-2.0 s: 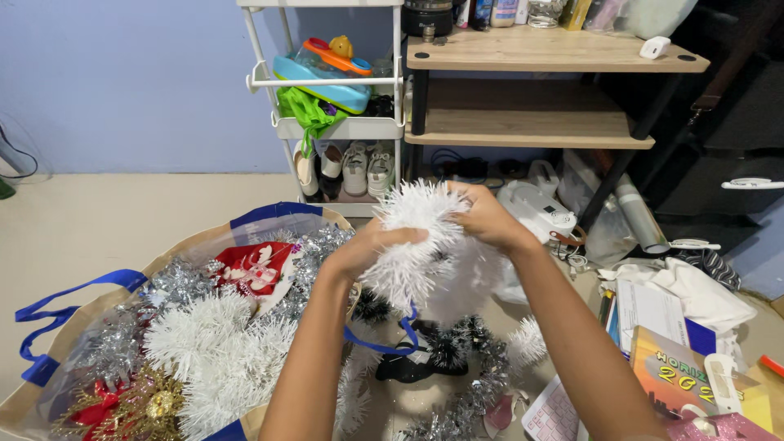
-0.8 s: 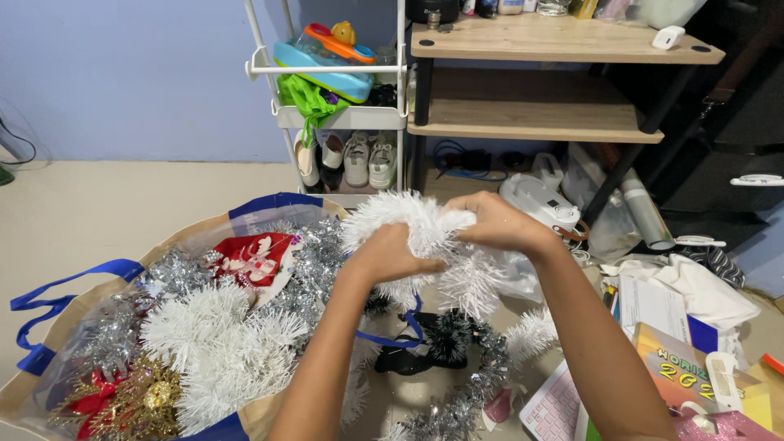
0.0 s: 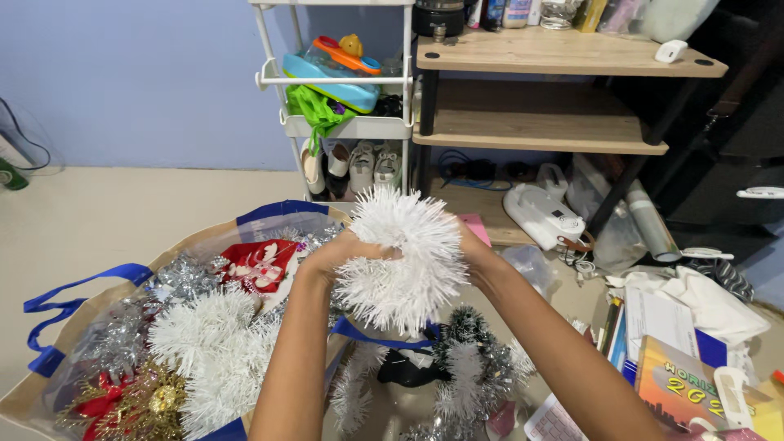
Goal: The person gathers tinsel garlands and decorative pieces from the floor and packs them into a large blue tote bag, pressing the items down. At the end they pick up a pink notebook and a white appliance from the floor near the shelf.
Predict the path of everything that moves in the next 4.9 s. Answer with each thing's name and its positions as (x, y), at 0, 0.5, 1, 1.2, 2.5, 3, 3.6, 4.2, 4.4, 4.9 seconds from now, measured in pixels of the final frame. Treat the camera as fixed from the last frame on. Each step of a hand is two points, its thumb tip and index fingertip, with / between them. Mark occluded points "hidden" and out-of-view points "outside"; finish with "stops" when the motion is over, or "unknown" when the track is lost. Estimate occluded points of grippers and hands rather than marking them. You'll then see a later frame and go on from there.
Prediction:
white tinsel garland: (402, 257) (412, 244) (416, 237) (416, 240) (401, 220) (406, 267) (343, 242) (286, 270) (292, 272) (258, 292)
left hand: (390, 255)/(395, 230) (413, 227)/(413, 214) (408, 229)/(406, 215) (401, 236)/(402, 221) (397, 225)/(399, 205) (408, 262)/(415, 232) (338, 227)/(337, 209) (268, 268)/(255, 230) (282, 256)/(283, 225) (301, 292)/(297, 266)
right hand: (415, 223)/(400, 218) (439, 216)/(411, 222) (439, 233)/(421, 227) (438, 222)/(428, 218) (425, 233)/(429, 184) (412, 241)/(404, 224) (364, 201)/(353, 195) (365, 229)/(362, 227) (406, 225)/(402, 226) (353, 286)/(364, 293)

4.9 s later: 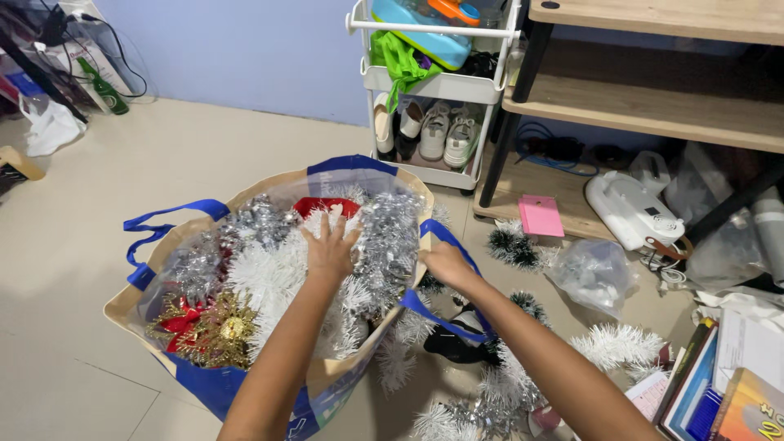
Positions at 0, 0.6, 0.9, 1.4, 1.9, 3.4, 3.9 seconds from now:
white tinsel garland: (321, 243) (292, 237) (302, 235) (302, 235) (301, 248) (323, 247) (323, 247)
white tinsel garland: (619, 348) (619, 348) (619, 348) (619, 348) (619, 348) (619, 348) (713, 295)
large blue and tan tote bag: (279, 294) (258, 291) (258, 289) (258, 287) (254, 287) (395, 262) (395, 262)
left hand: (361, 250)/(360, 223) (351, 202)/(334, 185) (392, 273)/(391, 239) (396, 278)/(396, 243) (348, 277)/(333, 231) (522, 248)/(522, 233) (535, 281)/(533, 269)
right hand: (414, 253)/(424, 261) (409, 250)/(412, 260) (405, 249)/(409, 259) (402, 251)/(407, 263) (395, 253)/(403, 264) (596, 367)/(577, 327) (611, 315)/(623, 314)

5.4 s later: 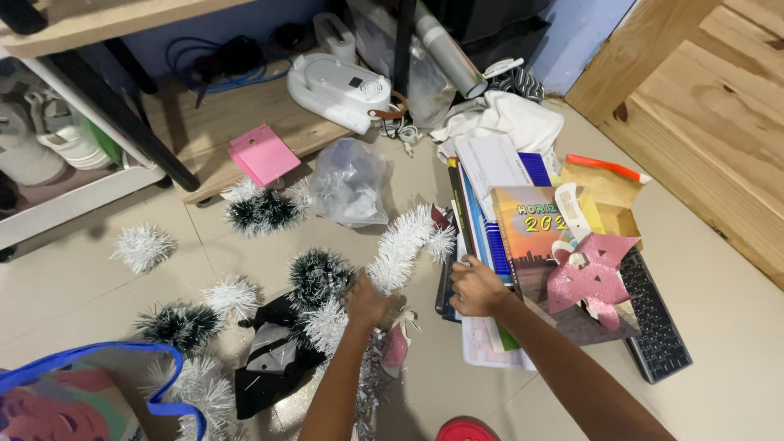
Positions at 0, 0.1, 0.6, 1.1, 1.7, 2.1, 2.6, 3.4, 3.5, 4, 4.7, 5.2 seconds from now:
white tinsel garland: (399, 247) (409, 252) (399, 252) (390, 247) (267, 223) (250, 241) (119, 275) (213, 185) (205, 187) (202, 196) (196, 175) (160, 253)
stack of books and papers: (539, 251) (539, 253) (548, 255) (551, 251) (557, 264) (613, 331) stops
paper scrap with silver tinsel: hidden hidden hidden hidden hidden hidden hidden (101, 44) (65, 53) (86, 16) outside (440, 42)
left hand: (404, 296)/(360, 259) (407, 295)/(371, 272) (376, 250)/(385, 259) (366, 242)/(379, 248) (246, 206)/(262, 197) (236, 215)/(262, 212) outside (127, 254)/(96, 205) (165, 231)/(155, 202) (119, 220)/(109, 252) (122, 199)/(132, 163) (114, 243)/(127, 249)
right hand: (455, 301)/(469, 298) (459, 299)/(472, 298) (467, 294)/(464, 281) (429, 308)/(439, 303) (445, 323)/(459, 315) (393, 263)/(394, 236) (270, 290)/(258, 264) (114, 15)/outside (75, 24)/outside (39, 64)/(53, 101) outside/(92, 29) (415, 59)/(408, 63)

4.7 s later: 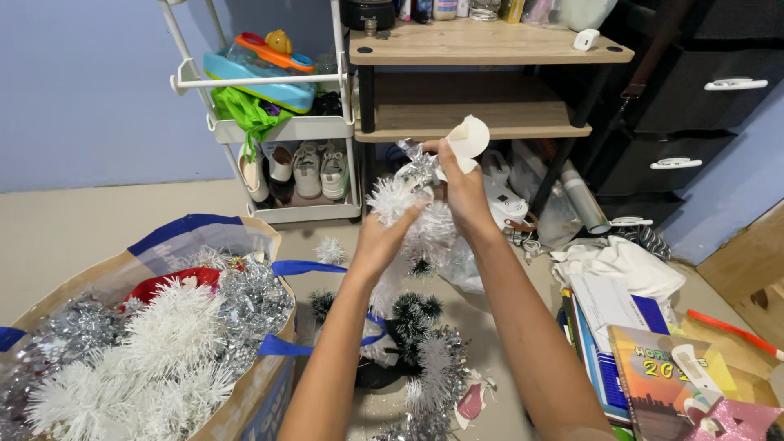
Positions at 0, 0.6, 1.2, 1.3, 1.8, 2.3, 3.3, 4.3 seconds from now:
white tinsel garland: (410, 218) (365, 254) (421, 246) (431, 253) (447, 170) (424, 195) (402, 227) (389, 246)
paper scrap with silver tinsel: (464, 145) (578, 191) hidden hidden hidden hidden hidden hidden
left hand: (418, 209)/(415, 199) (371, 233)/(368, 240) (424, 263)/(423, 254) (430, 271)/(432, 255) (397, 267)/(396, 256) (390, 217)/(396, 217) (399, 245)/(406, 241) (405, 275)/(403, 249)
right hand: (449, 144)/(429, 150) (559, 195)/(554, 196) (595, 282)/(659, 264) (490, 274)/(517, 229) (485, 143)/(475, 128) (492, 210)/(506, 168) (432, 215)/(423, 192) (423, 230)/(412, 222)

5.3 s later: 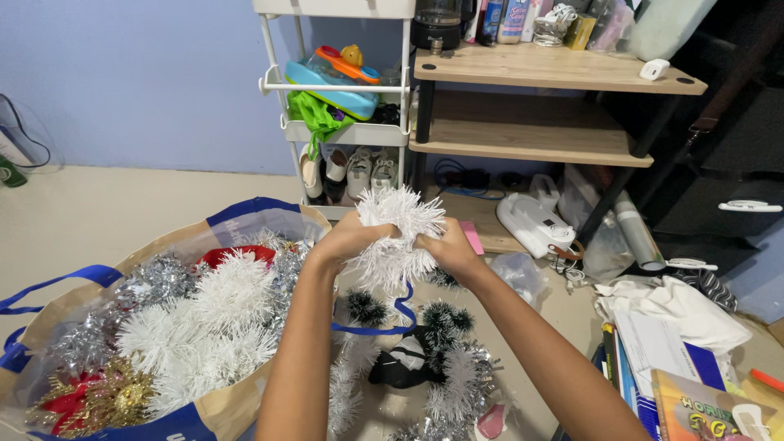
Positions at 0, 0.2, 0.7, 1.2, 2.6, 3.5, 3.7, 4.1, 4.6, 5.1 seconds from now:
white tinsel garland: (397, 235) (397, 235) (405, 225) (402, 227) (282, 239) stops
short white tinsel piece: (459, 370) (459, 370) (459, 370) (459, 370) (459, 370) (453, 391) (439, 337) (460, 257) (423, 229) (402, 241)
dark green white-tipped tinsel: (446, 328) (446, 328) (446, 328) (446, 328) (446, 328) (446, 328) (448, 329) (451, 331) (422, 419) (422, 419)
left hand: (396, 232)/(399, 223) (389, 227)/(395, 217) (399, 236)/(413, 219) (404, 218)/(402, 207) (301, 253)/(305, 226) (368, 259)/(367, 237) (420, 271)/(421, 248) (445, 303)/(440, 277) (422, 224)/(430, 225) (401, 242)/(401, 238)
right hand: (414, 241)/(405, 233) (420, 234)/(409, 228) (418, 240)/(410, 221) (422, 222)/(412, 213) (438, 242)/(435, 245) (448, 371)/(442, 352) (454, 321)/(449, 308) (476, 244)/(468, 241) (441, 260)/(437, 237) (421, 348)/(415, 344)

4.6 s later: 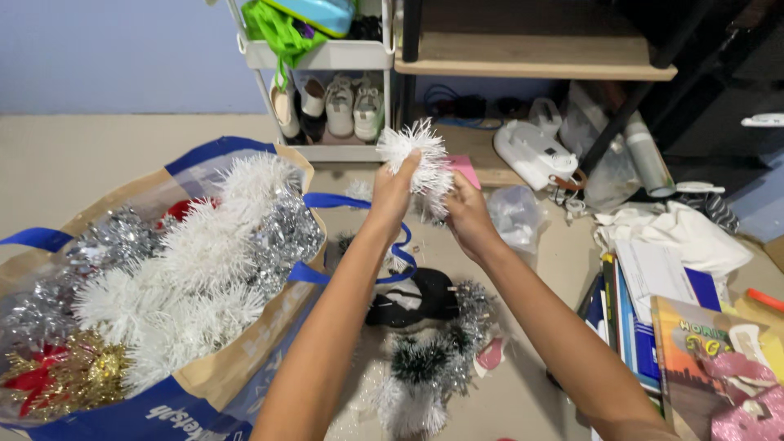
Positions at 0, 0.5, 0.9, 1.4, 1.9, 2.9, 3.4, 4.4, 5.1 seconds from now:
short white tinsel piece: (416, 162) (394, 177) (224, 167) hidden hidden hidden hidden hidden hidden
dark green white-tipped tinsel: (423, 358) (423, 358) (420, 339) (455, 231) (419, 197) (261, 191) (150, 146) (201, 207) (181, 207)
silver tinsel garland: (466, 343) (466, 343) (466, 343) (415, 311) (338, 342) (338, 342) (338, 342) (370, 343) (420, 203)
left hand: (415, 156)/(425, 157) (392, 178)/(392, 174) (225, 173)/(218, 182) (219, 205)/(220, 200) (341, 172)/(329, 102) (272, 201)/(302, 190) (190, 158)/(148, 158) (221, 204)/(204, 213) (354, 194)/(350, 176)
right hand: (438, 196)/(433, 171) (419, 289)/(412, 285) (434, 346)/(428, 323) (466, 227)/(466, 233) (427, 198)/(426, 195) (319, 199)/(309, 190) (350, 187)/(347, 180) (352, 313)/(336, 287) (449, 159)/(446, 158)

